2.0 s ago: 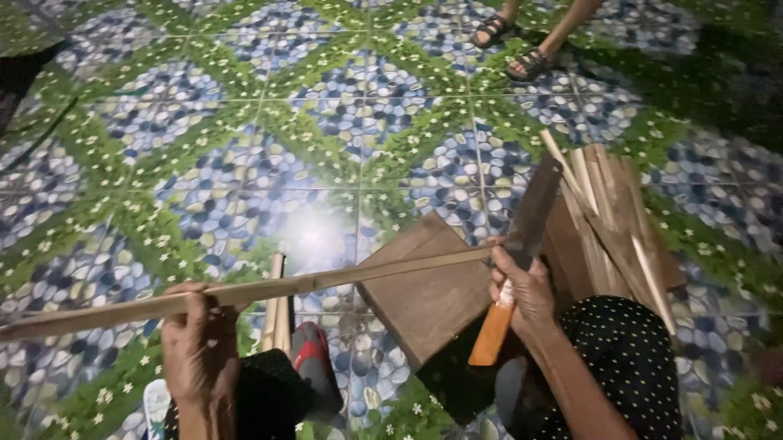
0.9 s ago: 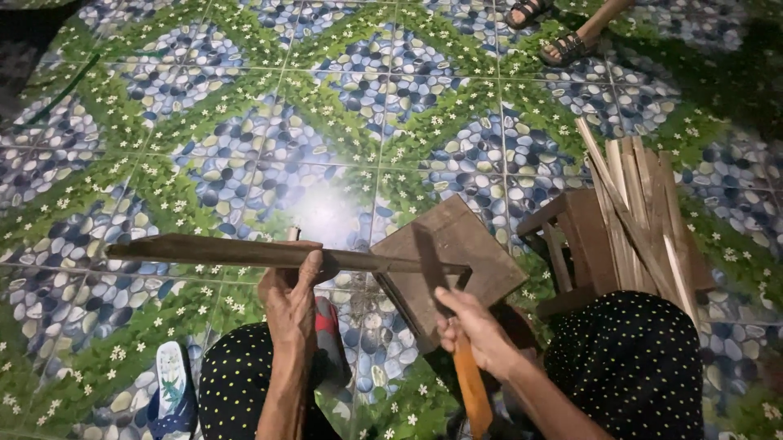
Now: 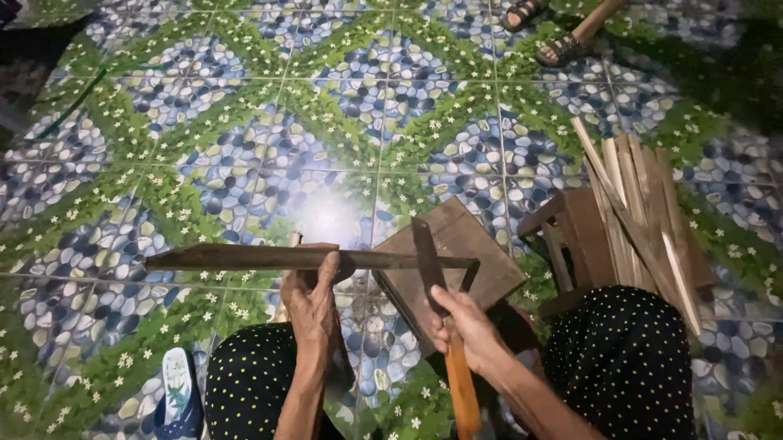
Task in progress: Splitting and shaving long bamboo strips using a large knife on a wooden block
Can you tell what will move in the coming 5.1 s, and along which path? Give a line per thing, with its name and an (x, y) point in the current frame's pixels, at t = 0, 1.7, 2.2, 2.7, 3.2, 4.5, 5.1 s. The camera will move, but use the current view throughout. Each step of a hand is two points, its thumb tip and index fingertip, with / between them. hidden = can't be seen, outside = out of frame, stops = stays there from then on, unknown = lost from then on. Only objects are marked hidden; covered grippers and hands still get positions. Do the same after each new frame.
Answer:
large knife with orange handle: (445, 324) (451, 299) (454, 270) (493, 274) (476, 288) (439, 332) (457, 315)
long bamboo strip: (312, 259) (326, 261) (344, 253) (460, 285) (413, 282) (325, 277) (332, 261)
left hand: (302, 268)/(322, 250) (354, 256)/(354, 251) (394, 265)/(392, 252) (417, 289)/(415, 288) (411, 287)/(414, 272) (335, 277)/(327, 272) (313, 252)/(319, 264)
right hand: (433, 294)/(426, 304) (437, 284)/(436, 292) (423, 284)/(436, 280) (482, 244)/(486, 247) (465, 253)/(464, 257) (425, 294)/(419, 298) (447, 281)/(448, 284)

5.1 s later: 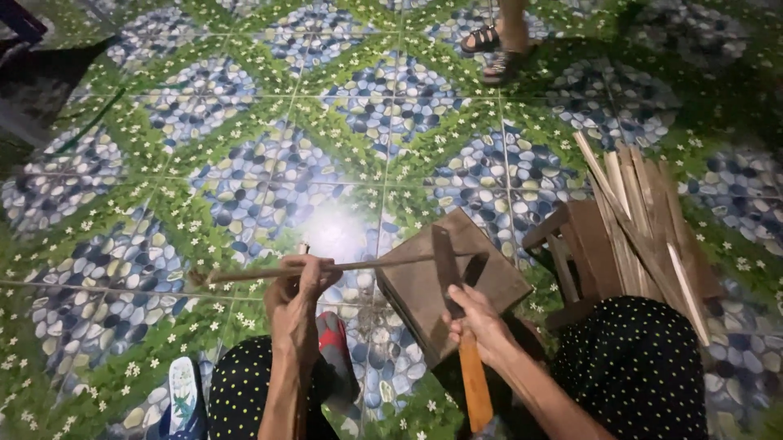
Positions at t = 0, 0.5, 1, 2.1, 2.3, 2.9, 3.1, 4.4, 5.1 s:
large knife with orange handle: (460, 325) (445, 337) (452, 328) (427, 341) (444, 334) (465, 321) (435, 338) (463, 296) (464, 305)
left hand: (319, 259)/(324, 271) (312, 266)/(316, 275) (318, 266)/(317, 274) (331, 271)/(325, 272) (336, 274)/(328, 270) (324, 275)/(321, 262) (325, 276)/(321, 264) (340, 280)/(345, 275) (249, 271)/(250, 253)
right hand: (450, 291)/(451, 295) (434, 299)/(431, 305) (435, 296)/(428, 305) (417, 308)/(411, 319) (431, 297)/(428, 312) (458, 285)/(457, 295) (425, 297)/(423, 313) (438, 288)/(442, 287) (437, 299)/(448, 304)

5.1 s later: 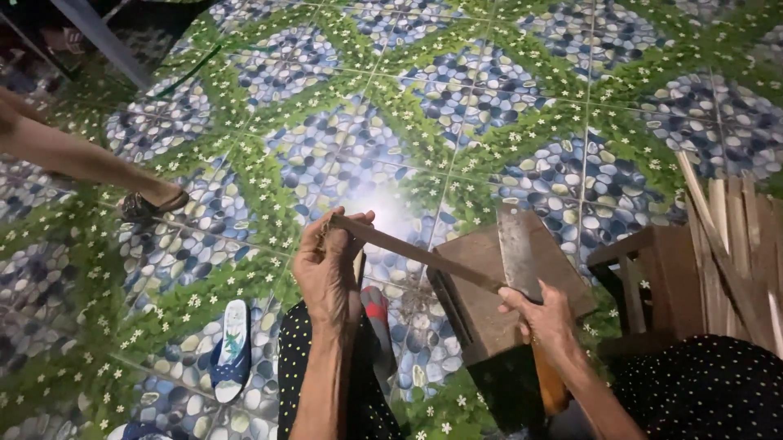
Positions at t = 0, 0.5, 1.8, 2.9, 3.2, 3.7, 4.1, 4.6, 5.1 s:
large knife with orange handle: (530, 306) (537, 307) (544, 321) (522, 327) (513, 328) (521, 332) (521, 334) (522, 328) (532, 304)
long bamboo strip: (418, 253) (439, 240) (510, 280) (425, 248) (425, 248) (434, 251) (435, 250) (439, 245) (461, 241)
left hand: (342, 226)/(342, 210) (345, 230)/(342, 218) (511, 315)/(522, 294) (416, 251)/(418, 243) (417, 253)/(418, 243) (424, 256)/(429, 245) (424, 254)/(429, 243) (427, 250)/(429, 237) (452, 248)/(448, 229)
right hand: (502, 294)/(512, 301) (512, 287)/(542, 279) (550, 265)/(545, 267) (516, 285)/(512, 290) (508, 285)/(502, 293) (512, 283)/(511, 300) (515, 284)/(512, 298) (516, 285)/(509, 295) (531, 275)/(517, 276)

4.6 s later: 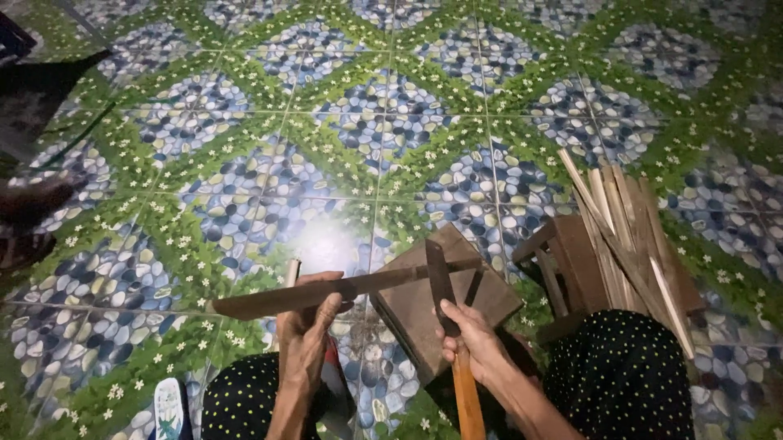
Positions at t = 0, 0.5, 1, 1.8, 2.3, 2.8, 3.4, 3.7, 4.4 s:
large knife with orange handle: (454, 342) (458, 316) (477, 337) (469, 325) (462, 334) (449, 341) (436, 324) (431, 329) (437, 351)
long bamboo strip: (349, 286) (372, 276) (348, 282) (310, 291) (314, 291) (320, 292) (334, 289) (336, 291) (329, 293)
left hand: (336, 295)/(339, 279) (363, 286)/(359, 267) (338, 281)/(331, 267) (301, 281)/(306, 285) (308, 284)/(309, 280) (309, 286)/(308, 279) (319, 282)/(320, 279) (321, 286)/(312, 276) (324, 287)/(324, 284)
right hand: (441, 302)/(437, 313) (452, 289)/(442, 292) (469, 308)/(454, 304) (462, 310)/(465, 309) (453, 304)/(448, 313) (439, 309)/(435, 320) (432, 307)/(427, 322) (425, 311)/(421, 328) (425, 317)/(419, 330)

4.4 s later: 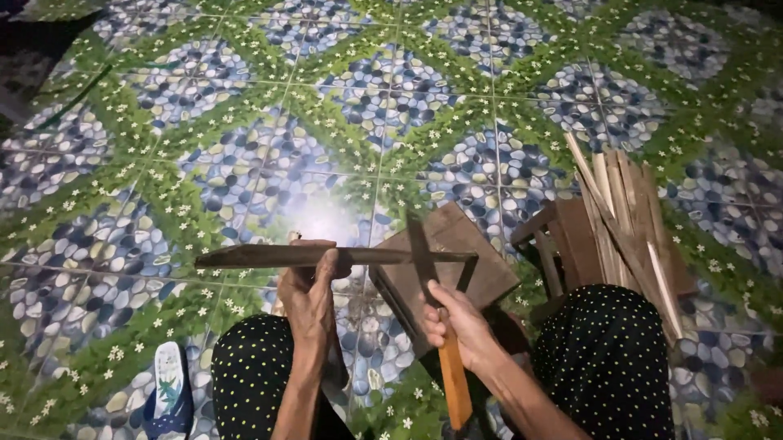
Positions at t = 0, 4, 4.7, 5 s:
large knife with orange handle: (438, 319) (469, 273) (463, 286) (460, 302)
long bamboo strip: (336, 257) (358, 244) (366, 257) (367, 257)
left hand: (332, 250)/(331, 248) (333, 363)/(288, 321) (356, 252)/(359, 250) (352, 253)/(355, 252)
right hand: (428, 286)/(421, 299) (444, 268)/(454, 271) (456, 261)/(459, 252) (452, 271)/(458, 263)

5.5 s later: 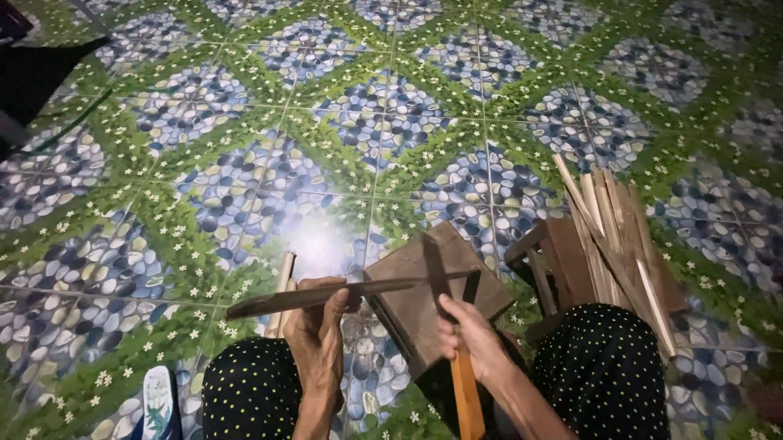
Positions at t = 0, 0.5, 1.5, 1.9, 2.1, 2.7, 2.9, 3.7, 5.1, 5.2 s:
large knife with orange handle: (453, 336) (452, 336) (445, 344) (451, 333) (435, 341) (447, 333) (440, 344) (457, 320) (453, 331) (454, 335)
long bamboo strip: (352, 290) (354, 289) (344, 292) (348, 291) (351, 290) (346, 292) (346, 292) (421, 333) (301, 294) (296, 294)
left hand: (342, 288)/(345, 285) (342, 290)/(344, 285) (330, 288)/(332, 288) (334, 292)/(336, 289) (335, 291)/(335, 287) (322, 291)/(323, 289) (322, 291)/(323, 287) (431, 349)/(431, 322) (371, 286)/(369, 284) (362, 285)/(360, 286)
right hand: (440, 301)/(439, 310) (438, 298)/(438, 307) (431, 305)/(432, 315) (437, 301)/(434, 309) (424, 308)/(419, 323) (436, 296)/(433, 306) (425, 305)/(425, 322) (453, 280)/(440, 294) (443, 303)/(446, 298) (445, 304)/(444, 304)

